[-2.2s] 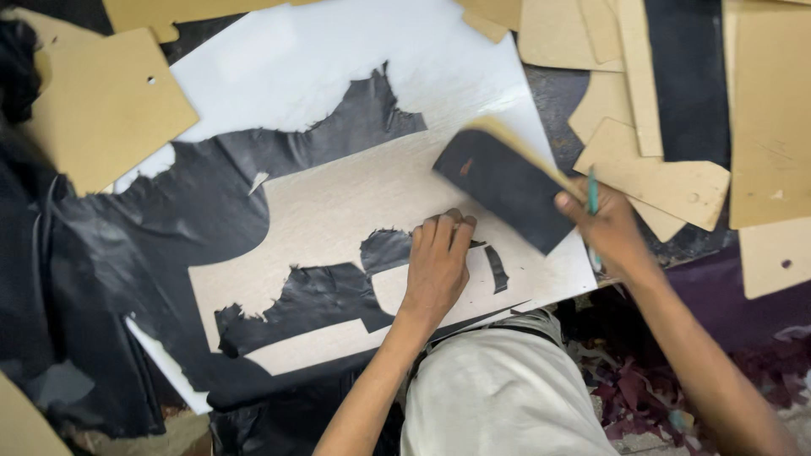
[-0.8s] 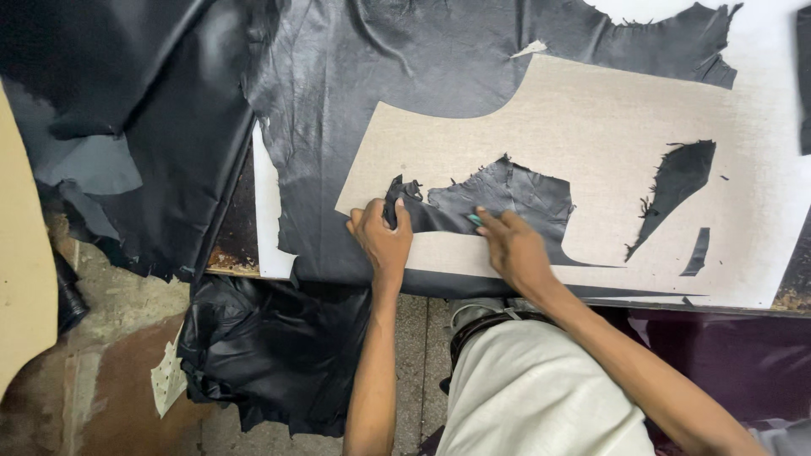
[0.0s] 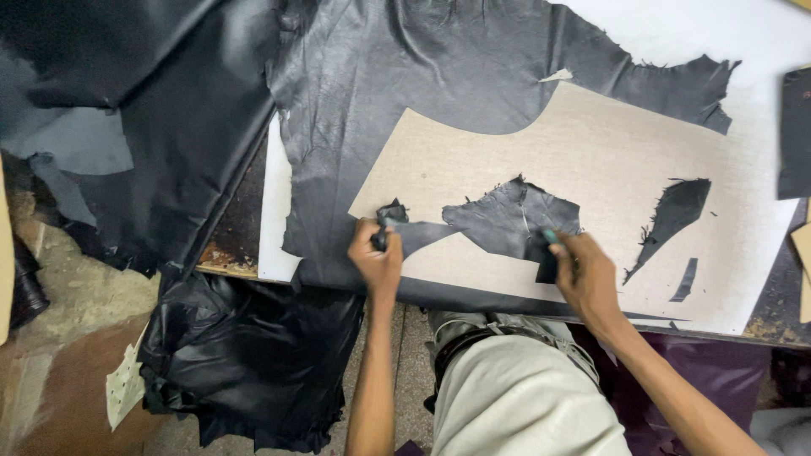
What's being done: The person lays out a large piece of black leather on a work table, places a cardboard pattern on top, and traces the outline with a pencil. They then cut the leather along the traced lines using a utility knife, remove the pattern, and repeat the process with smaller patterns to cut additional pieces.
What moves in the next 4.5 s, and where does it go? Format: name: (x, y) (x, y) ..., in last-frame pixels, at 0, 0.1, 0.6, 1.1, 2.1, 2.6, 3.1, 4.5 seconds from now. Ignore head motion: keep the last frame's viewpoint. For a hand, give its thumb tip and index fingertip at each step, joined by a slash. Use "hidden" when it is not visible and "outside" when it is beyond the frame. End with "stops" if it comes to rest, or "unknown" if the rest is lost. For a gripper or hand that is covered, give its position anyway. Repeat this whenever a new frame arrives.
green-handled cutting knife: (549, 236) (596, 219) (708, 203) (708, 309) (746, 195) (712, 150) (729, 239) (675, 267)
large black leather remnant: (393, 70) (393, 70) (393, 70) (387, 71) (367, 54) (383, 50) (419, 101) (426, 123)
wide jagged black leather scrap: (513, 220) (515, 225) (624, 203) (650, 297) hidden hidden hidden hidden
curved tapered black leather scrap: (673, 215) (673, 215) (657, 248) (675, 349) hidden hidden hidden hidden
small crumpled black leather scrap: (398, 225) (395, 268) (409, 340) hidden hidden hidden hidden hidden
left hand: (389, 231)/(383, 243) (382, 262)/(371, 270) (402, 299)/(403, 280) (462, 303)/(463, 285) (312, 182)/(286, 184) (313, 151)/(294, 158) (324, 180)/(296, 165) (424, 177)/(423, 174)
right hand: (554, 248)/(557, 236) (571, 226)/(589, 216) (665, 206)/(692, 215) (686, 313)/(701, 314) (704, 195)/(710, 200) (684, 156)/(692, 175) (695, 231)/(705, 242) (644, 261)/(649, 267)

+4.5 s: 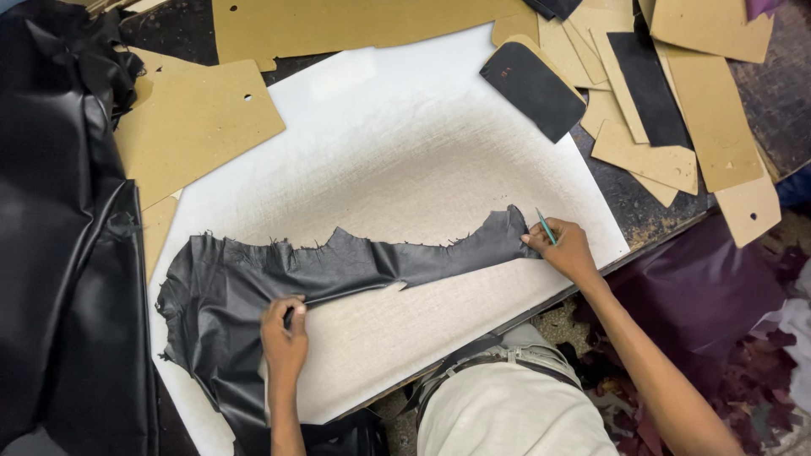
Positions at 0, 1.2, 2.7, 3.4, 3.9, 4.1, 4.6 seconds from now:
green-handled cutting knife: (547, 229) (527, 244) (630, 162) (625, 119) (639, 117) (651, 115) (620, 113)
large black leather remnant: (260, 279) (260, 312) (292, 300) stops
rounded cardboard pattern stacked with black leather: (533, 89) (533, 89) (533, 89) (510, 94) (511, 111) stops
long cardboard pattern stacked with black leather: (644, 89) (644, 89) (644, 89) (633, 76) (641, 72) (643, 73) (639, 82)
left hand: (301, 306)/(301, 304) (287, 331)/(277, 337) (573, 158)/(574, 141) (557, 124)/(546, 109) (563, 144)/(560, 125) (578, 147)/(557, 121) (548, 117)/(538, 108)
right hand: (523, 241)/(533, 242) (511, 252)/(517, 252) (609, 160)/(623, 144) (624, 124)/(633, 95) (627, 120)/(634, 92) (631, 114)/(634, 96) (609, 123)/(625, 92)

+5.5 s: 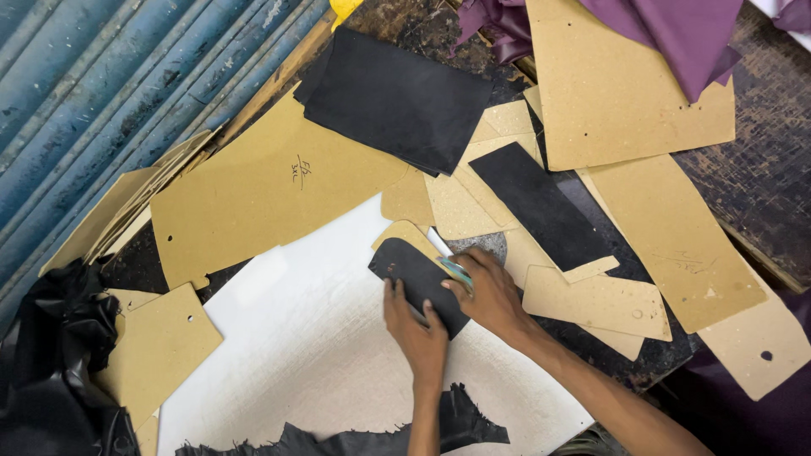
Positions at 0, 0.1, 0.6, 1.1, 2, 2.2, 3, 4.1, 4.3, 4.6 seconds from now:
green-handled cutting knife: (455, 270) (451, 260) (484, 274) (548, 236) (534, 455) (503, 422) (510, 421) (385, 347) (396, 371) (422, 384)
rounded cardboard pattern stacked with black leather: (417, 281) (421, 279) (453, 290) (499, 233) (503, 240) stops
small rectangular cardboard pattern with round hole: hidden hidden hidden hidden outside outside (422, 430) (428, 429) (427, 428) (441, 418)
left hand: (425, 300)/(402, 279) (441, 303)/(416, 278) (414, 277)/(393, 261) (413, 217)/(403, 219) outside outside/(381, 446) outside/(386, 448) outside/(439, 424) outside/(439, 424) outside/(460, 429)
right hand: (450, 280)/(456, 257) (441, 276)/(450, 253) (464, 280)/(478, 266) (528, 240)/(535, 224) outside/(506, 451) (485, 436)/(485, 414) (486, 428)/(487, 406) (416, 391)/(404, 398) (412, 376)/(394, 375) (412, 421)/(395, 410)

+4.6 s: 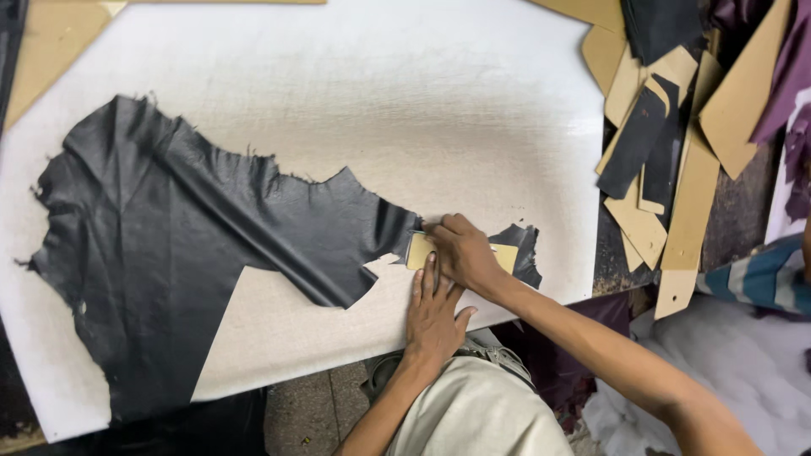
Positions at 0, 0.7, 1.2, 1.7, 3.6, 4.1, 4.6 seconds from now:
green-handled cutting knife: (472, 218) (519, 271) (500, 300) (549, 269) (423, 205) (480, 268) (433, 197)
large black leather remnant: (209, 222) (209, 222) (209, 222) (209, 222) (198, 214) (222, 220) (250, 218)
small rectangular cardboard pattern with round hole: (461, 256) (443, 256) (440, 260) (441, 271) (584, 113) stops
small rectangular black leather piece: hidden hidden hidden (422, 249) (601, 73) stops
tiny triangular black leather scrap: hidden hidden hidden hidden (428, 228) (461, 317) (461, 317)
left hand: (476, 309)/(459, 274) (469, 296)/(481, 256) (473, 289)/(495, 258) (477, 285)/(483, 260) unknown
right hand: (439, 245)/(427, 228) (517, 279)/(520, 264) (499, 308)/(502, 292) (547, 281)/(546, 273) (406, 234)/(425, 208) (473, 285)/(469, 274) (406, 211)/(436, 211)

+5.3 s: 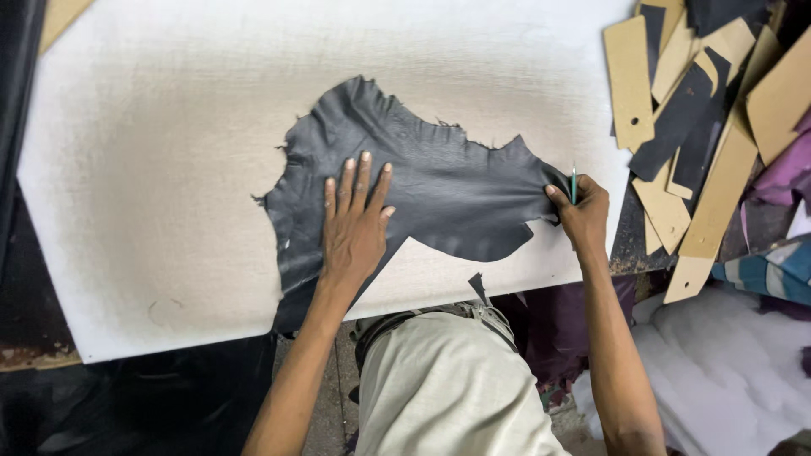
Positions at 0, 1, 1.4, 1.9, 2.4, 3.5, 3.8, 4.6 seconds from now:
green-handled cutting knife: (574, 187) (571, 187) (565, 186) (510, 226) (494, 231) (674, 254) (680, 251) (712, 310)
large black leather remnant: (393, 184) (383, 187) (380, 182) (385, 181) (395, 179) (385, 164) stops
wide cardboard pattern with triangular hole: (725, 177) (725, 177) (725, 177) (725, 177) (725, 177) (705, 200) (705, 197) (752, 218)
left hand: (388, 208)/(383, 165) (542, 229)/(542, 186) (355, 246)/(313, 220) (299, 301)/(265, 307) (393, 260)/(388, 236) (458, 228)/(452, 192) (505, 218)/(499, 182) (539, 302)/(534, 270)
right hand: (546, 186)/(557, 198) (545, 185)/(548, 181) (542, 182)/(551, 175) (498, 216)/(491, 201) (474, 238)/(489, 205) (637, 253)/(679, 259) (638, 254)/(663, 258) (691, 262)/(698, 254)

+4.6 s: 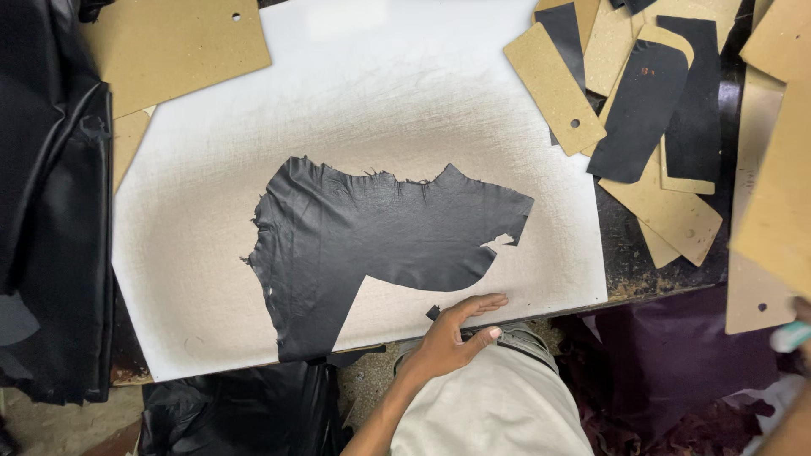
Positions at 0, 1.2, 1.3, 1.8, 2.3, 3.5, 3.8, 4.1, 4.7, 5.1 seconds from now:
green-handled cutting knife: (791, 336) (499, 182) (492, 177) (576, 178) (499, 237) (335, 152) (334, 170) (455, 263) (520, 246) (527, 270)
large black leather remnant: (361, 234) (361, 234) (361, 234) (361, 234) (361, 234) (374, 222) (376, 229) (375, 289) (396, 251) (395, 253)
wide cardboard pattern with triangular hole: (781, 203) (391, 246) (394, 245) (396, 238) (402, 241) (325, 59) stops
small orange triangular piece: hidden (475, 176) (473, 176) (502, 179) (532, 183) stops
left hand: (500, 333)/(503, 298) (324, 264)/(309, 237) (327, 262)/(311, 239) (326, 259)/(319, 245) (325, 311)/(308, 289) (349, 355)/(345, 344) (339, 368)/(342, 357) (251, 402)/(243, 402) (248, 260)/(240, 254) (259, 254)/(249, 250)
right hand: (739, 271)/(756, 258) (478, 199)/(494, 177) (477, 186)/(491, 169) (545, 172)/(555, 169) (472, 249)/(493, 231) (329, 193)/(347, 161) (326, 195)/(339, 172) (434, 271)/(451, 262) (503, 234)/(506, 232) (501, 261)/(507, 259)

